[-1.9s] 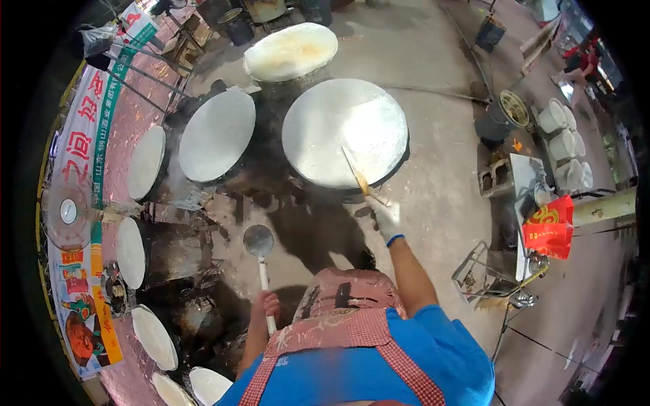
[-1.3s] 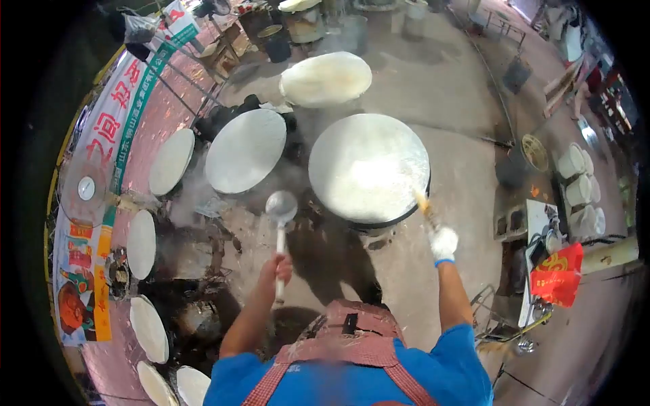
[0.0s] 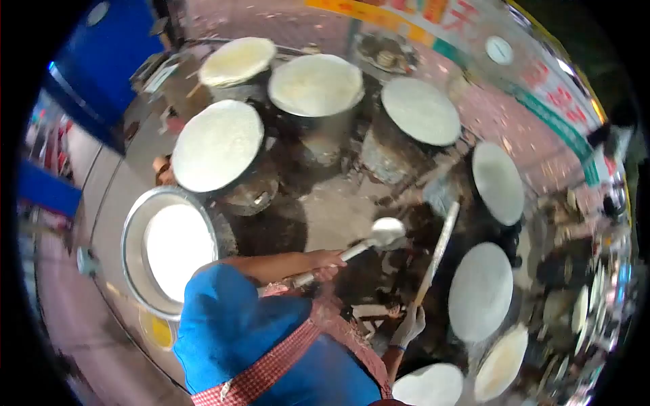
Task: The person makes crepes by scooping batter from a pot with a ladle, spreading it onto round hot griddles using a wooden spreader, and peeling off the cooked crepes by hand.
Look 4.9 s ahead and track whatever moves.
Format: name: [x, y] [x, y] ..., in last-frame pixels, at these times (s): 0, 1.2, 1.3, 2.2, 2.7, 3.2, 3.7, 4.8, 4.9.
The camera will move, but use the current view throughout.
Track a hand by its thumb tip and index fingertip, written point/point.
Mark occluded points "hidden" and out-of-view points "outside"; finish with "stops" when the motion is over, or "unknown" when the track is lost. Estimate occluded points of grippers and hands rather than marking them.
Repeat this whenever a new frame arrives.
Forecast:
metal ladle with white handle: [357, 249] [264, 197] [261, 202] [230, 215] [227, 199] [177, 242] [196, 284] [115, 295] [127, 291]
long wooden spreader: [435, 264] [262, 99] [260, 94] outside [276, 28] [177, 120] [187, 247] [153, 244] [171, 245]
thin round crepe: [316, 85] [316, 85] [316, 85] [239, 38] [238, 63] stops
left hand: [345, 265]/[348, 261] [266, 222]/[272, 235] [264, 223]/[271, 235] [242, 226]/[251, 235] [240, 208]/[238, 201] [195, 247]/[191, 247] [201, 284]/[203, 286] [127, 305]/[129, 307] [137, 300]/[139, 308]
right hand: [416, 304]/[415, 301] [299, 112]/[306, 105] [294, 107]/[302, 101] outside [268, 51]/[270, 52] [206, 104]/[203, 102] [193, 227]/[197, 217] [186, 232]/[190, 228] [208, 226]/[212, 219]

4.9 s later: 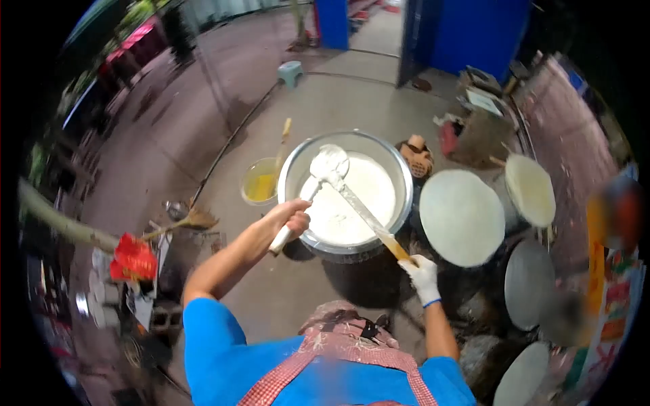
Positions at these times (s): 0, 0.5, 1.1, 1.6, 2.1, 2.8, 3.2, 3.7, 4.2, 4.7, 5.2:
metal ladle with white handle: [313, 188] [440, 275] [537, 281] [568, 248] [509, 260] [500, 262] [489, 279] [476, 285] [462, 289] [458, 291] [442, 287]
long wooden spreader: [370, 220] [443, 316] [541, 318] [548, 308] [553, 295] [549, 299] [562, 291] [545, 283] [536, 295] [531, 302] [518, 340]
left hand: [308, 203]/[301, 208] [431, 279]/[426, 285] [533, 290]/[536, 277] [549, 262]/[562, 247] [479, 273]/[493, 261] [477, 282]/[489, 266] [475, 303]/[478, 291] [461, 312]/[465, 297] [450, 318]/[450, 299] [447, 324]/[445, 304] [425, 314]/[429, 295]
right hand: [402, 262]/[407, 260] [444, 362]/[447, 361] [519, 350]/[526, 346] [530, 325]/[530, 323] [541, 314]/[539, 315] [541, 322]/[539, 318] [554, 315]/[551, 315] [546, 314]/[543, 315] [544, 324]/[543, 330] [546, 328]/[544, 330] [520, 367]/[517, 370]

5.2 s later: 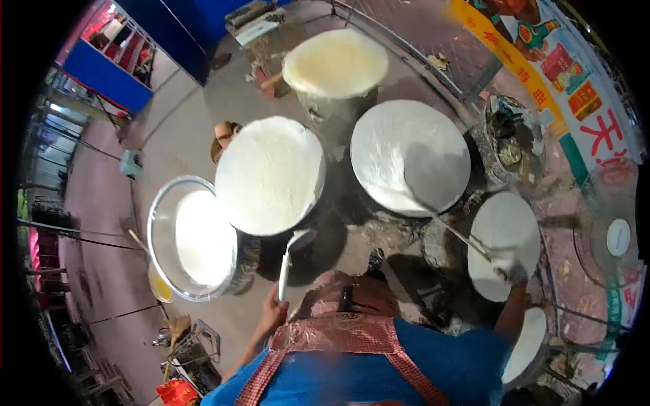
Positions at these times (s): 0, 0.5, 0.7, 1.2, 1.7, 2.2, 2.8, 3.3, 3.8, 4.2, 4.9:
metal ladle with white handle: [286, 264] [262, 278] [261, 287] [278, 282] [299, 272] [313, 268] [289, 253] [337, 177] [359, 193] [321, 239] [232, 336]
long wooden spreader: [449, 226] [402, 235] [375, 216] [408, 224] [456, 202] [476, 160] [426, 186] [448, 183] [412, 211] [392, 203] [303, 127]
left hand: [287, 303]/[280, 282] [254, 318]/[252, 294] [257, 325]/[255, 300] [268, 328]/[274, 306] [284, 313]/[290, 298] [302, 313]/[303, 292] [280, 291]/[281, 280] [335, 206]/[331, 209] [360, 208]/[360, 209] [319, 255]/[317, 259] [238, 355]/[240, 347]
right hand: [477, 254]/[477, 258] [395, 276]/[404, 270] [372, 256]/[380, 252] [406, 259]/[412, 251] [450, 235]/[452, 233] [474, 196]/[472, 192] [424, 230]/[427, 225] [451, 228]/[454, 223] [416, 259]/[422, 255] [395, 267]/[410, 254] [310, 166]/[321, 168]

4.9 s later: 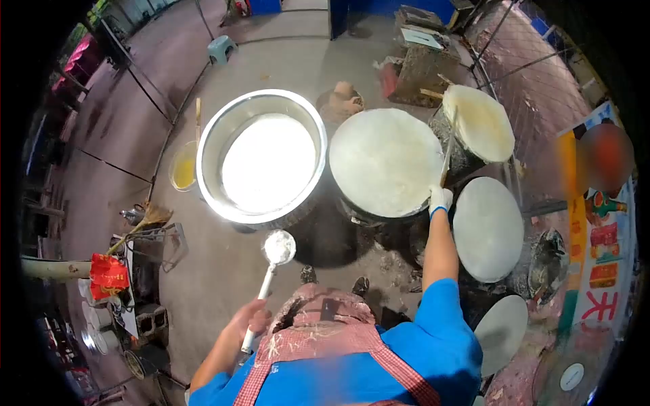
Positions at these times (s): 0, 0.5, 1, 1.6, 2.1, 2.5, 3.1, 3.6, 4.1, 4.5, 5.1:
metal ladle with white handle: [268, 277] [240, 248] [270, 241] [323, 212] [303, 219] [246, 190] [253, 200] [127, 97] [192, 136] [290, 190] [388, 138]
long wooden spreader: [448, 152] [400, 69] [485, 30] [445, 100] [426, 101] [295, 160] [277, 199] [238, 80] [277, 167] [340, 241] [424, 194]
thin round crepe: [386, 162] [372, 144] [437, 116] [480, 122] stops
left hand: [263, 300]/[269, 293] [234, 268]/[241, 262] [267, 261]/[273, 257] [316, 237]/[325, 230] [300, 237]/[308, 239] [248, 205]/[248, 203] [252, 203]/[253, 208] [126, 114]/[137, 103] [187, 153]/[187, 153] [291, 186]/[286, 190] [373, 155]/[379, 135]
right hand: [432, 183]/[433, 191] [401, 140]/[412, 145] [494, 87]/[497, 93] [480, 124]/[487, 117] [452, 138]/[464, 123] [329, 154]/[333, 153] [295, 212]/[308, 213] [276, 125]/[286, 113] [300, 220]/[307, 215] [355, 293]/[364, 287] [417, 242]/[423, 234]

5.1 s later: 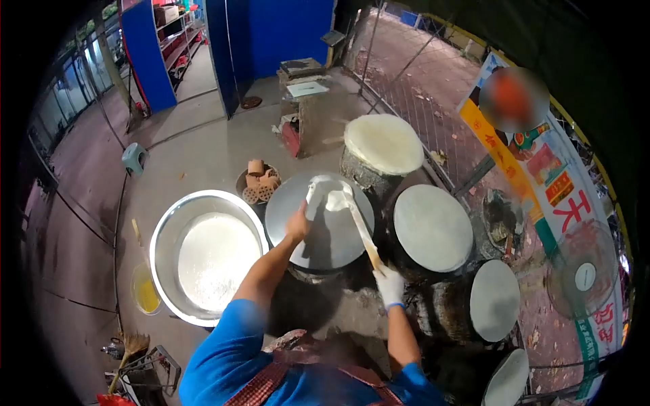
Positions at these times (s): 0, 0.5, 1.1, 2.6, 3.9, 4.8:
metal ladle with white handle: [312, 200] [285, 186] [250, 254] [234, 318] [229, 343] [207, 347]
long wooden spreader: [363, 231] [335, 209] [332, 220] [318, 209] [314, 222] [328, 274]
left hand: [306, 219]/[304, 200] [275, 219]/[275, 193] [243, 293]/[239, 268] [253, 343]/[236, 332] [251, 367]/[231, 357] [216, 378]/[210, 361]
right hand: [376, 272]/[378, 263] [340, 240]/[342, 236] [338, 251]/[338, 248] [356, 225]/[360, 228] [346, 219]/[348, 221] [329, 310]/[336, 303]

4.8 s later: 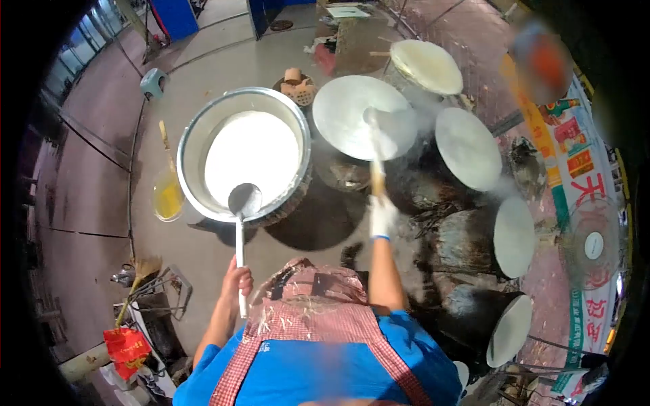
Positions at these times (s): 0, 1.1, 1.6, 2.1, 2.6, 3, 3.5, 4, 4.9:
metal ladle with white handle: [240, 233] [285, 212] [291, 209] [268, 206] [288, 169] [342, 126] [326, 168] [446, 266] [486, 277]
long wooden spreader: [377, 162] [412, 135] [426, 130] [378, 133] [408, 133] [404, 158] [375, 163] [481, 308] [531, 313]
left hand: [246, 270]/[240, 252] [283, 236]/[278, 243] [295, 246]/[291, 230] [268, 223]/[264, 232] [283, 187]/[278, 195] [352, 138]/[347, 137] [322, 177]/[314, 189] [431, 264]/[426, 270] [483, 274]/[480, 277]
right hand: [374, 198]/[379, 194] [414, 162]/[415, 163] [422, 135]/[420, 137] [390, 170]/[388, 169] [422, 155]/[423, 157] [410, 188]/[413, 185] [386, 223]/[398, 217] [453, 337]/[454, 336] [515, 348]/[517, 349]

